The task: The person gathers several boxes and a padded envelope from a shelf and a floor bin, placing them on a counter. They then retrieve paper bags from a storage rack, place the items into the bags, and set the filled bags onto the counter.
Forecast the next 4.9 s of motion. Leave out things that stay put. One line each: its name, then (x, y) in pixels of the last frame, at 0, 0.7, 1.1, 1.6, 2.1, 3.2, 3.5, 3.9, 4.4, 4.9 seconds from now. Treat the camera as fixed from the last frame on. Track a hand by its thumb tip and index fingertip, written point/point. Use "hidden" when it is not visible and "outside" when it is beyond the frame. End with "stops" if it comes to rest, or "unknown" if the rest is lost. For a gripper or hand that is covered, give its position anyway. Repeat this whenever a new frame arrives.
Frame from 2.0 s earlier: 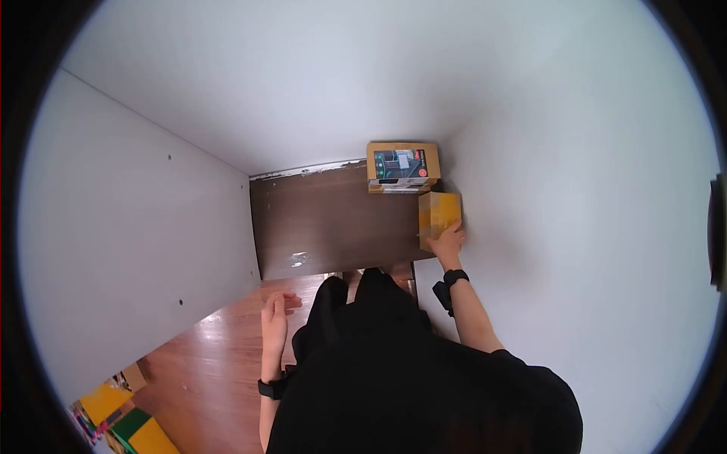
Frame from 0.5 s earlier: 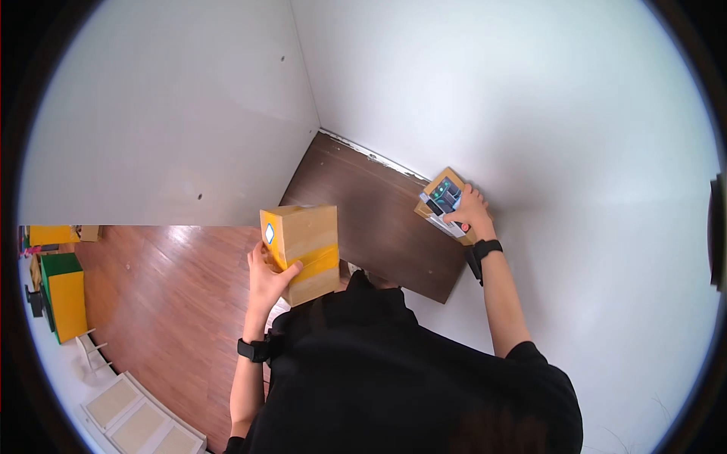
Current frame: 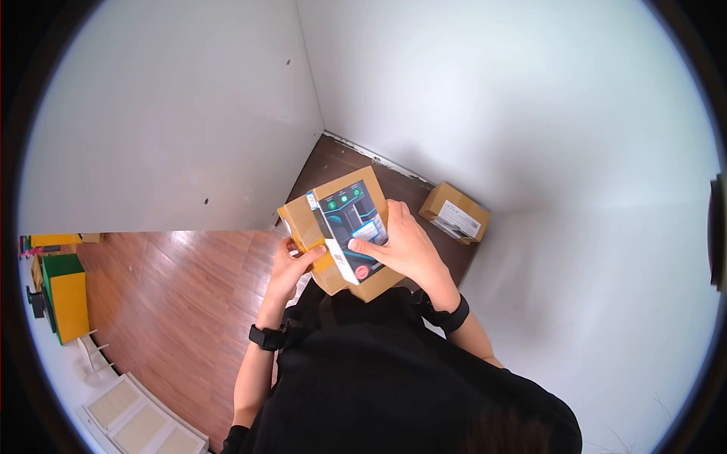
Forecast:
small cardboard box with yellow tape: (304, 244) (291, 269) (295, 278) (300, 288) (282, 299) (172, 353) (130, 334) (108, 306) (75, 281) (65, 258)
flat box with power bank picture: (350, 233) (331, 266) (335, 265) (336, 270) (291, 298) (161, 342) (119, 320) (94, 294) (70, 271) (52, 246)
cardboard box with white barcode label: (456, 212) (449, 208) (444, 209) (397, 229) (311, 293) (156, 323) (114, 301) (91, 281) (67, 260) (50, 236)
left hand: (321, 248)/(302, 237) (304, 275)/(304, 251) (303, 277)/(304, 253) (307, 290)/(308, 274) (285, 304)/(282, 288) (170, 347)/(176, 347) (130, 331)/(133, 331) (108, 303)/(110, 302) (74, 278)/(77, 282) (64, 258)/(67, 261)
right hand: (354, 249)/(385, 213) (454, 229)/(472, 193) (449, 232)/(464, 197) (405, 242)/(415, 206) (316, 298)/(311, 264) (140, 320)/(149, 312) (103, 293)/(113, 293) (79, 273)/(88, 276) (63, 255)/(70, 254) (52, 230)/(56, 233)

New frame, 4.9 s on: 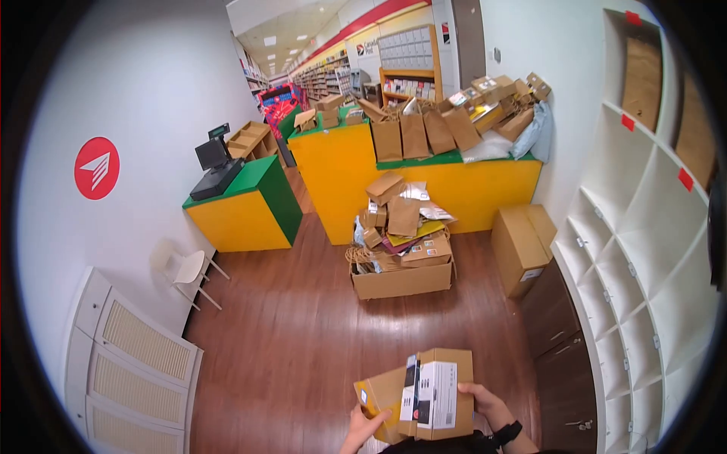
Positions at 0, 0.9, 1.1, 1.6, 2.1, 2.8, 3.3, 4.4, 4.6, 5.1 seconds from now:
small cardboard box with yellow tape: (379, 402) (297, 279) (299, 269) (314, 217) (325, 200) (320, 199) (346, 192) (392, 168) stops
flat box with power bank picture: (409, 392) (366, 244) (368, 228) (377, 179) (384, 183) (391, 183) (391, 183) (391, 183) (391, 183) hidden
cardboard box with white barcode label: (443, 393) (392, 246) (398, 221) (401, 179) (405, 185) (399, 202) (399, 203) (399, 203) (399, 203) hidden
left hand: (386, 413)/(373, 402) (288, 275)/(282, 281) (291, 265)/(285, 272) (308, 214)/(303, 229) (318, 201)/(314, 214) (311, 198)/(309, 206) (337, 177)/(335, 183) (294, 208)/(297, 213) (299, 211)/(300, 215) (329, 197)/(330, 199)
right hand: (459, 387)/(444, 385) (379, 217)/(379, 222) (386, 194)/(387, 200) (397, 160)/(395, 166) (400, 166)/(400, 174) (394, 185)/(397, 190) (346, 177)/(356, 183) (408, 183)/(412, 190) (413, 199)/(418, 206) (394, 215)/(396, 218)

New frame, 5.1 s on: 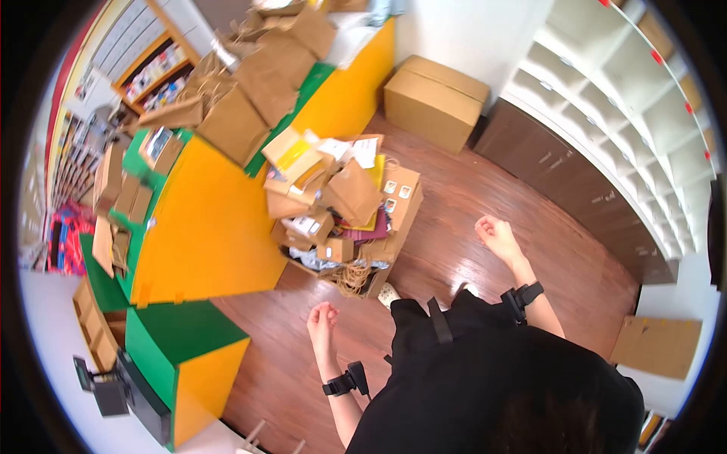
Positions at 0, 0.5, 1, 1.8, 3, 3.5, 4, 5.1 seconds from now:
left hand: (325, 306)/(328, 304) (550, 270)/(550, 268) (582, 271)/(587, 265) (629, 245)/(630, 242) (667, 264)/(666, 264) (673, 279)/(671, 279) (679, 281)/(678, 281) (673, 253)/(676, 244)
right hand: (478, 229)/(479, 229) (596, 295)/(593, 297) (604, 350)/(601, 350) (626, 340)/(623, 341) (667, 325)/(666, 325) (660, 336)/(658, 337) (669, 332)/(667, 333) (677, 322)/(675, 324)

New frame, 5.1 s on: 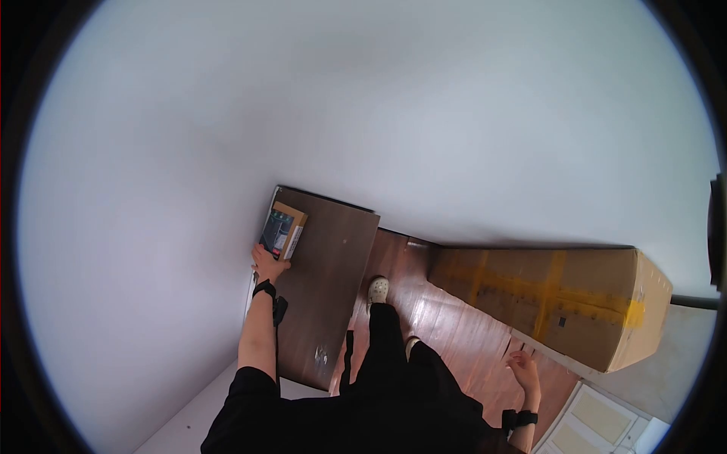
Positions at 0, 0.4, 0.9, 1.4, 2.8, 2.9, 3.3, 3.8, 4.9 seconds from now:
box with handwritten power bank label: (282, 232) (312, 250) (513, 424) outside outside outside outside outside outside
left hand: (287, 265)/(257, 245) (311, 277)/(289, 267) (488, 419)/(500, 402) (546, 421)/(533, 419) outside outside outside outside outside
right hand: (511, 361)/(513, 357) (495, 368)/(499, 361) (517, 434)/(538, 413) outside outside outside outside outside outside

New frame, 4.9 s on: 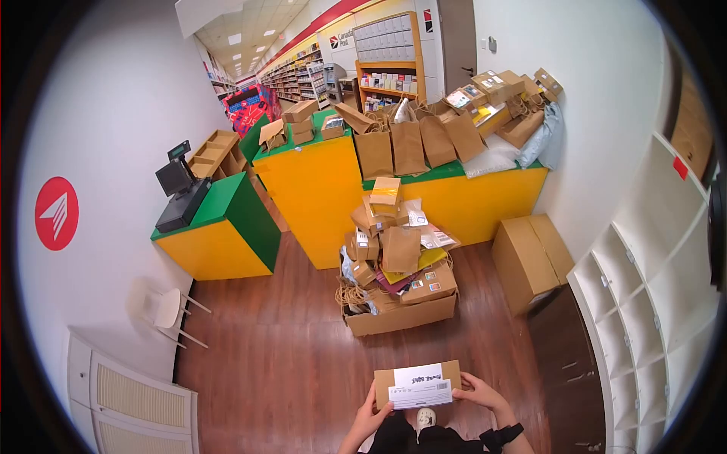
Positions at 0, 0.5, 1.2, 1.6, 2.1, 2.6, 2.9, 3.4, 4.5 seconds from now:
box with handwritten power bank label: (418, 385) (375, 254) (373, 160) (346, 129) (324, 116) (316, 120) (316, 120) hidden hidden
left hand: (393, 404)/(375, 381) (354, 294)/(351, 284) (324, 304)/(324, 307) (340, 293)/(340, 294) (346, 313)/(343, 316) (325, 327)/(324, 330) (314, 375)/(315, 378) (327, 439)/(327, 441) outside
right hand: (453, 394)/(454, 374) (422, 288)/(427, 283) (399, 171)/(399, 180) (371, 139)/(369, 147) (324, 122)/(327, 138) (323, 184)/(325, 187) (308, 285)/(310, 288) (267, 360)/(269, 361) (204, 452)/(207, 450)

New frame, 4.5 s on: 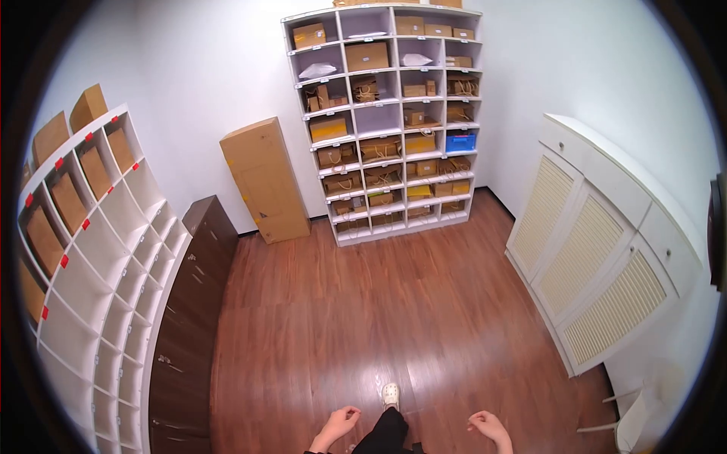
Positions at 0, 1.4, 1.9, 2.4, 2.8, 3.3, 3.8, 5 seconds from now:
large cardboard box with yellow tape: (328, 128) (328, 128) (328, 128) (328, 128) (328, 128) (330, 133) (329, 131) (398, 164)
white padded envelope: (332, 141) (332, 141) (332, 141) (332, 141) (331, 140) (333, 148) (331, 148) (406, 146)
left hand: (358, 414)/(358, 412) (342, 235)/(332, 239) (315, 184)/(313, 186) (309, 163)/(311, 164) (315, 149)/(316, 150) (315, 147)/(316, 149) (308, 142)/(315, 143) (387, 162)/(388, 172)
right hand: (471, 419)/(472, 420) (409, 213)/(414, 218) (369, 184)/(372, 187) (351, 148)/(353, 149) (344, 133)/(349, 130) (348, 140)/(350, 140) (352, 130)/(353, 133) (414, 180)/(416, 185)

